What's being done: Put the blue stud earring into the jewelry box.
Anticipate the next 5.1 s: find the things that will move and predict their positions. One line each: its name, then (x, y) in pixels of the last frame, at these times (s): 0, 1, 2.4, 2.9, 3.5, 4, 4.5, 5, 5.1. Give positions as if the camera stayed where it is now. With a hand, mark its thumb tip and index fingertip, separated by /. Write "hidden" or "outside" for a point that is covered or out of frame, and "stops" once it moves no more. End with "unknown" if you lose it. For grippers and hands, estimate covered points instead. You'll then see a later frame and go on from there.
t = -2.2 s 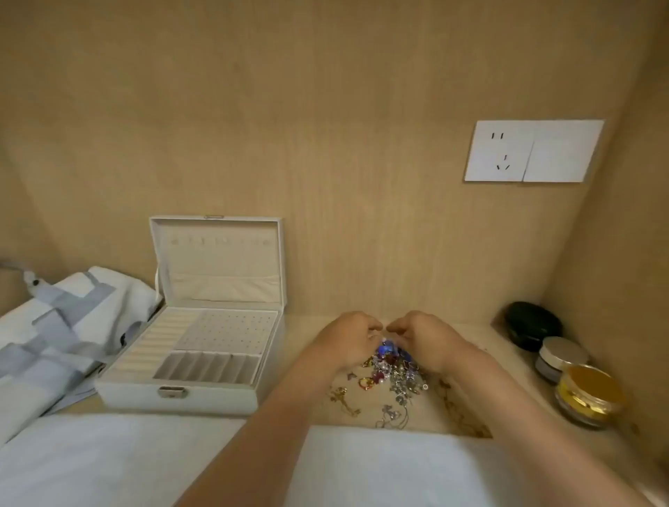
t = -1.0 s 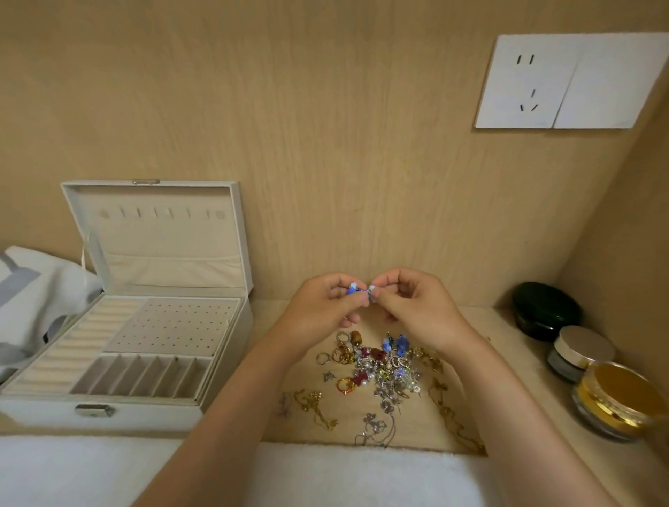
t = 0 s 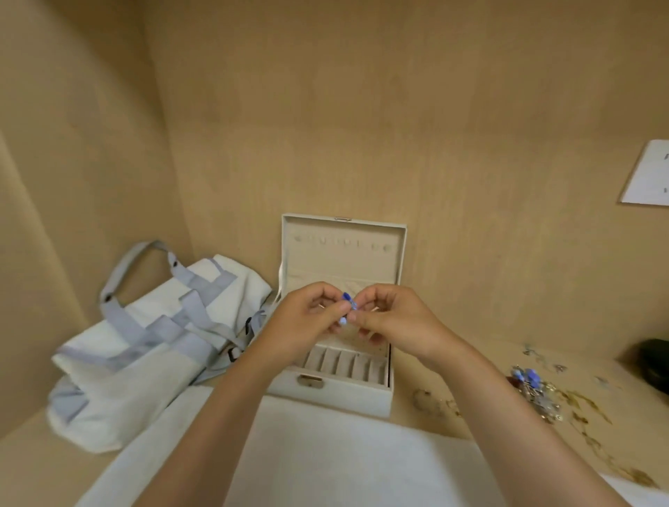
blue flower earring: (346, 307) (303, 321) (296, 358) stops
blue flower earring: (527, 376) (527, 376) (527, 376) (527, 376) (527, 376) (519, 375) (534, 356) (518, 331) (506, 326)
left hand: (348, 305)/(349, 307) (297, 328)/(294, 317) (289, 349)/(293, 343) (289, 351)/(296, 349) (466, 343)/(477, 341) (515, 360)/(520, 360) (530, 351)/(530, 328) (510, 335)/(510, 331) (497, 328)/(495, 326)
right hand: (347, 315)/(351, 310) (308, 323)/(300, 312) (300, 352)/(287, 354) (310, 346)/(294, 351) (507, 338)/(492, 335) (528, 382)/(524, 375) (536, 347)/(538, 345) (512, 344)/(506, 323) (498, 337)/(496, 320)

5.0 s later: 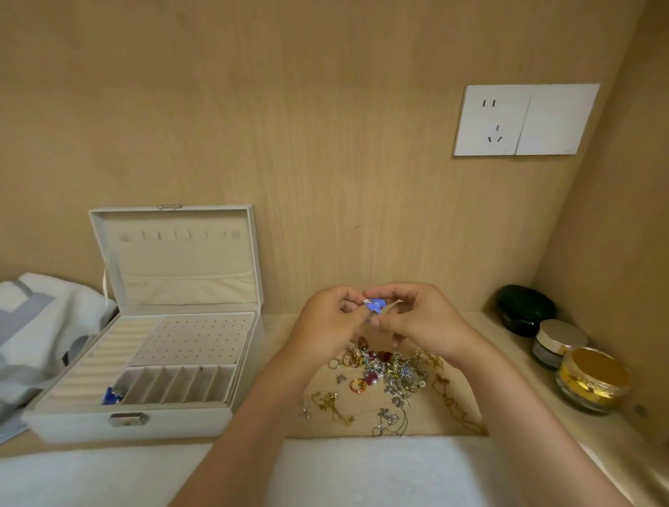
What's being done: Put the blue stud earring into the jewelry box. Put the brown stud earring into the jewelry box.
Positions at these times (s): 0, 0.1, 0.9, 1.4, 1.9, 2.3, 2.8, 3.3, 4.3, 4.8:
blue flower earring: (375, 305) (361, 303) (111, 333) (128, 360) (134, 376) (127, 382) stops
brown stud earring: (363, 343) (363, 343) (363, 343) (363, 343) (363, 343) (363, 343) (363, 343) (363, 343) (361, 326) (361, 318)
left hand: (369, 310)/(368, 306) (353, 306)/(350, 304) (109, 340)/(104, 336) (111, 377)/(116, 367) (96, 376)/(95, 376) (106, 379)/(111, 379) (114, 379)/(108, 384) (99, 379)/(119, 359) (354, 334)/(355, 325) (366, 325)/(365, 297)
right hand: (369, 320)/(363, 299) (353, 316)/(350, 298) (102, 335)/(106, 337) (131, 356)/(112, 358) (137, 365)/(114, 377) (135, 371)/(114, 380) (149, 381)/(115, 395) (158, 369)/(115, 372) (354, 340)/(350, 336) (362, 319)/(364, 309)

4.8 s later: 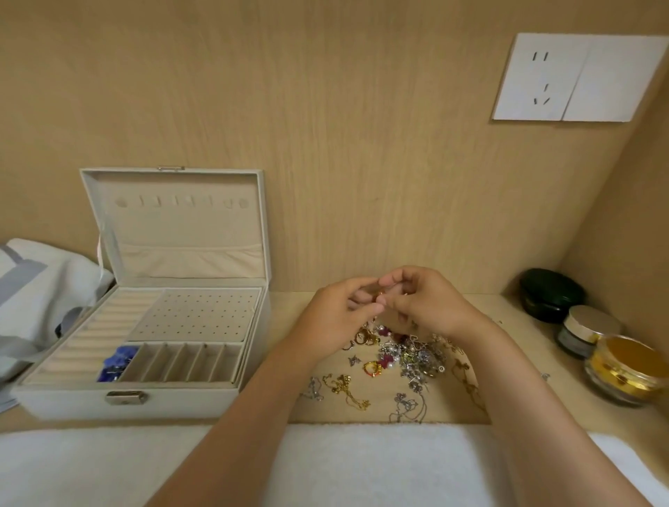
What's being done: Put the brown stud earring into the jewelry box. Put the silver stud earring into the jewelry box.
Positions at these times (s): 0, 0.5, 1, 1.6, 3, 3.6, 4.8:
brown stud earring: (377, 298) (360, 291) (367, 290) hidden hidden (143, 370) (143, 371)
brown stud earring: hidden (401, 338) (386, 298) (291, 281) hidden hidden (150, 359)
left hand: (384, 306)/(383, 275) (370, 300)/(366, 287) (377, 298)/(378, 291) (260, 276)/(278, 270) (140, 364)/(129, 365) (132, 358)/(140, 357) (353, 341)/(355, 330)
right hand: (379, 299)/(381, 289) (385, 331)/(399, 330) (391, 295)/(384, 293) (298, 281)/(291, 267) (145, 348)/(139, 351) (167, 345)/(134, 352) (363, 321)/(354, 318)

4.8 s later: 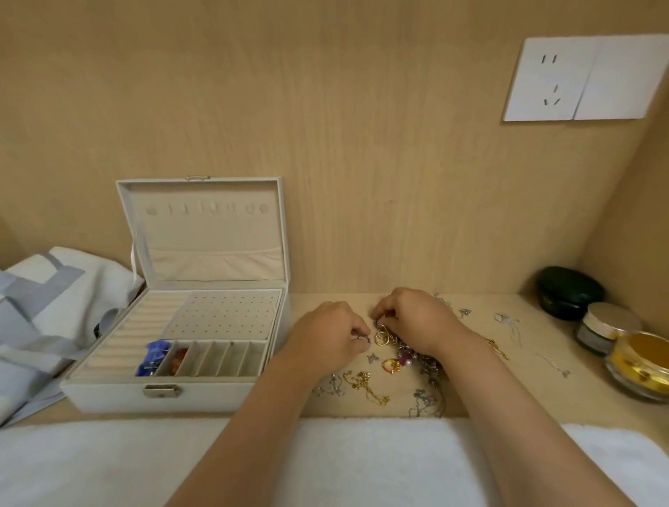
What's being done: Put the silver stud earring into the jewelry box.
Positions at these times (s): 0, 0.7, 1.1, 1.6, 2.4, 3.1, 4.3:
silver ring-shaped earring: (379, 323) (341, 302) (239, 296) (183, 299) (123, 305) (115, 345) hidden
silver ring-shaped earring: (364, 339) (319, 296) (219, 314) (189, 323) stops
left hand: (371, 339)/(373, 329) (323, 297)/(320, 297) (213, 304)/(218, 309) (170, 298)/(187, 293) (113, 301)/(120, 297) (110, 346)/(113, 338) (111, 329)/(116, 320)
right hand: (380, 320)/(371, 317) (344, 300)/(343, 302) (238, 299)/(242, 300) (186, 300)/(180, 300) (114, 310)/(121, 300) (107, 353)/(119, 351) (184, 298)/(166, 302)

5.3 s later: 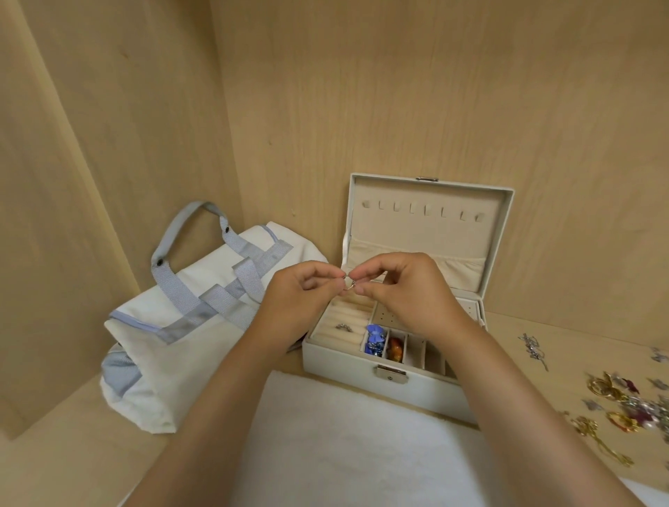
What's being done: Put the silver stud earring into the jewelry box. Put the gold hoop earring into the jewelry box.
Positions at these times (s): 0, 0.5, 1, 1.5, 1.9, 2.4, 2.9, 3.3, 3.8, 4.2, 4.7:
silver ring-shaped earring: (348, 283) (342, 313) (346, 319) (351, 320) (347, 321) stops
gold hoop earring: (597, 386) (597, 386) (597, 386) (597, 386) (597, 386) (597, 386) (597, 386) (607, 382) (593, 369) (581, 370) (558, 329)
gold ring-shaped earring: hidden hidden hidden hidden hidden hidden (631, 396) (625, 395) (617, 394) (618, 394) (603, 347)
left hand: (341, 280)/(345, 274) (335, 305)/(344, 301) (341, 316)/(350, 313) (344, 320)/(355, 312) (346, 321)/(353, 315) (375, 303)/(379, 287) (613, 359)/(620, 357) (613, 383)/(615, 370) (588, 358)/(597, 364) (592, 358)/(602, 362) (562, 314)/(569, 313)
right hand: (354, 288)/(351, 276) (346, 311)/(345, 311) (351, 317)/(350, 321) (368, 311)/(350, 317) (363, 315)/(341, 323) (402, 305)/(385, 301) (646, 364)/(628, 361) (632, 389)/(632, 390) (617, 390)/(610, 384) (615, 397)/(617, 395) (594, 347)/(600, 351)

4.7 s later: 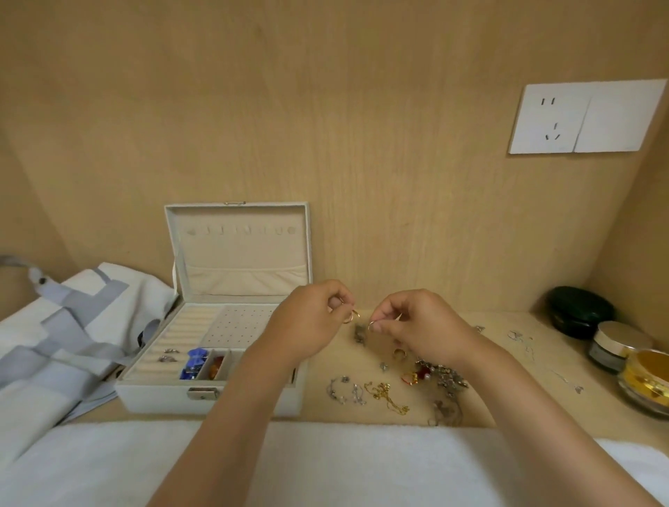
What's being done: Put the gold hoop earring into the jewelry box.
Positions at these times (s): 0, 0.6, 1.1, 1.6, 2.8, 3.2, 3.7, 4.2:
gold hoop earring: (350, 316) (227, 329) (222, 330) (222, 330) (222, 327) (184, 304) (177, 313) (187, 313)
gold ring-shaped earring: (371, 324) (229, 318) (178, 292) (173, 302) hidden hidden hidden hidden
left hand: (349, 303)/(354, 301) (225, 318)/(229, 322) (183, 296)/(187, 291) (170, 306)/(170, 298) (182, 314)/(192, 300) (176, 302)/(180, 293) (166, 310)/(179, 297) (175, 323)/(193, 306)
right hand: (371, 325)/(373, 328) (235, 313)/(234, 301) (183, 290)/(187, 284) (190, 303)/(191, 299) (220, 331)/(218, 328) (189, 304)/(191, 300) (187, 311)/(194, 316) (196, 313)/(191, 319)

